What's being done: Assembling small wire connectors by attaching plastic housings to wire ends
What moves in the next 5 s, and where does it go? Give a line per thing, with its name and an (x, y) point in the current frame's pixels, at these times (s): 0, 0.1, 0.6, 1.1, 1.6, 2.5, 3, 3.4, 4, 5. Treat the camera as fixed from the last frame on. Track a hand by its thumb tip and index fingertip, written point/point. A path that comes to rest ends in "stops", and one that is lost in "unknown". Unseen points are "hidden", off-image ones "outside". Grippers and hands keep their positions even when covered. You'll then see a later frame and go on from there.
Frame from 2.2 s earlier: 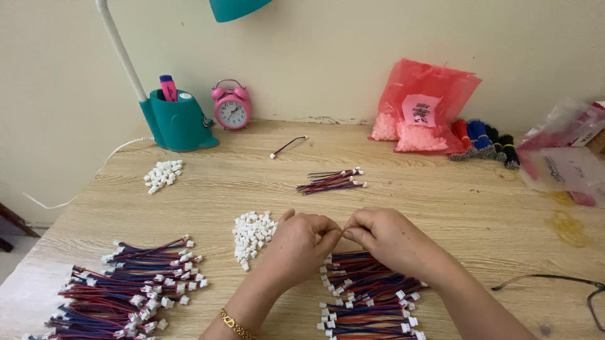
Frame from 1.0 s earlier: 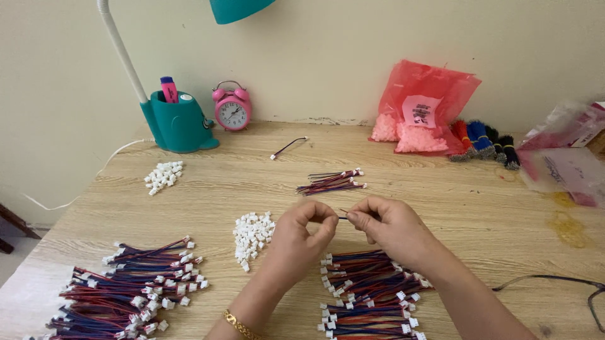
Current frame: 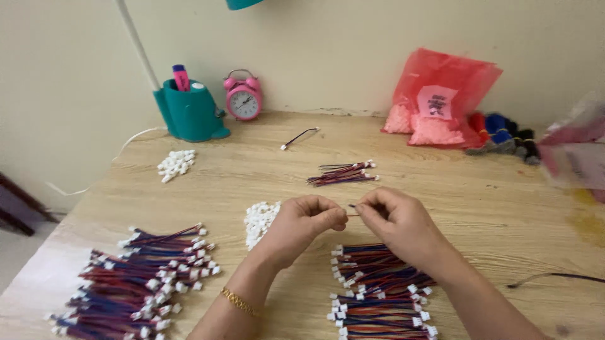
left hand: (344, 213)/(342, 211) (332, 204)/(334, 205) (286, 213)/(286, 206) (291, 210)/(292, 203) (304, 214)/(302, 212) (350, 215)/(352, 210) (348, 215)/(350, 210) (344, 212)/(345, 208) (338, 208)/(339, 201) (344, 214)/(349, 207)
right hand: (360, 210)/(357, 209) (362, 211)/(358, 211) (359, 217)/(357, 218) (358, 216)/(357, 217) (357, 219)/(353, 222) (362, 221)/(361, 224) stops

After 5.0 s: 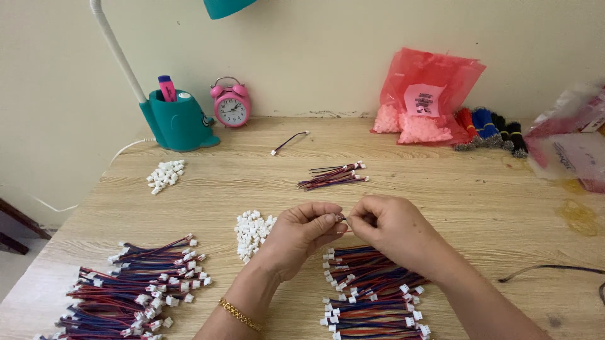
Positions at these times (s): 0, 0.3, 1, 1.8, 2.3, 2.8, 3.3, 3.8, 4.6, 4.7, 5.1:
red, blue and black wire cable: (347, 222) (347, 223) (343, 221) (338, 215) (342, 212) (341, 213) (341, 213) (340, 211) (369, 231) (370, 234) hidden
left hand: (334, 217)/(339, 210) (335, 218)/(338, 208) (338, 221)/(340, 210) (329, 215)/(333, 209) (329, 215)/(333, 208) (331, 217)/(333, 210) (330, 215)/(331, 209) (331, 213)/(332, 207) (340, 235)/(345, 236) (337, 238)/(346, 237) (360, 260)/(365, 248)
right hand: (351, 220)/(351, 225) (351, 221)/(354, 227) (348, 219)/(345, 227) (339, 227)/(335, 226) (349, 219)/(353, 220) (345, 219)/(349, 220) (344, 220)/(350, 221) (344, 220)/(347, 219) (372, 179)/(370, 171) (362, 182)/(361, 171) (364, 191)/(366, 195)

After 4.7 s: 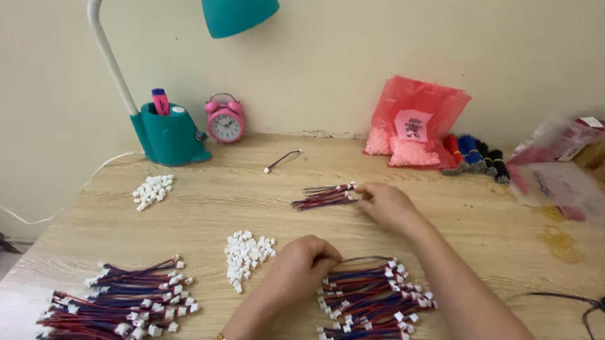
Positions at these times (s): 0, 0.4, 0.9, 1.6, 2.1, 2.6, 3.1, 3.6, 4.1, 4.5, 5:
red, blue and black wire cable: hidden (341, 210) (348, 212) (343, 239) (345, 232) (334, 241) (334, 235) (334, 231) (337, 236) (332, 234) (337, 228)
left hand: (331, 262)/(340, 260) (354, 285)/(359, 272) (318, 232)/(323, 219) (339, 242)/(343, 248) (314, 242)/(321, 241) (326, 243)/(330, 242) (326, 234)/(328, 230) (327, 233)/(327, 231) (330, 237)/(333, 237) (326, 234)/(326, 231) (268, 221)/(268, 216)
right hand: (356, 204)/(354, 192) (358, 213)/(359, 217) (367, 212)/(367, 217) (352, 237)/(348, 239) (370, 218)/(365, 209) (343, 239)/(341, 242) (346, 235)/(343, 243) (346, 232)/(343, 240) (344, 236)/(336, 237) (338, 232)/(332, 230) (344, 232)/(342, 238)

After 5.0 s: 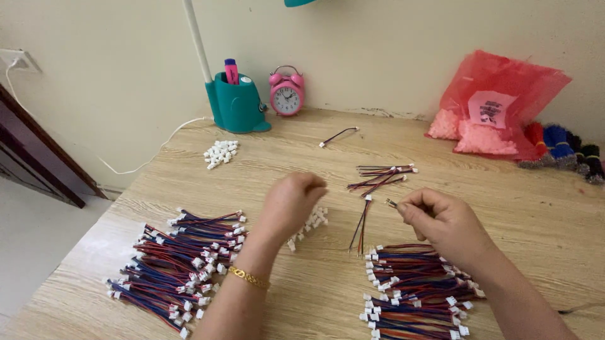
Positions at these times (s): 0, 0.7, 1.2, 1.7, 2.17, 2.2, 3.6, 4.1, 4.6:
red, blue and black wire cable: (394, 205) (390, 210) (391, 211) (390, 209) (388, 213) (388, 213) (388, 215) stops
left hand: (325, 190)/(325, 185) (328, 209)/(325, 208) (376, 211)/(375, 205) (381, 211)/(380, 210) (377, 210)/(378, 206) (377, 210)/(379, 206) (367, 202)/(373, 197) (372, 205)/(382, 206) (373, 207)/(382, 206)
right hand: (402, 210)/(399, 215) (400, 216)/(395, 218) (399, 215)/(396, 218) (398, 209)/(395, 212) (396, 215)/(395, 218) stops

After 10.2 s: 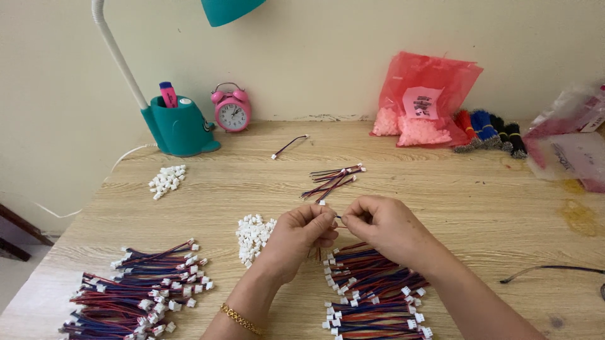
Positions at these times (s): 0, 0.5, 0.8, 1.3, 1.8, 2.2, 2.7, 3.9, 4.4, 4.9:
left hand: (332, 214)/(332, 221) (326, 212)/(329, 211) (324, 212)/(328, 208) (326, 213)/(329, 210) (328, 215)/(331, 213) (330, 217)/(333, 215) (327, 214)/(331, 214) (330, 215)/(332, 209) stops

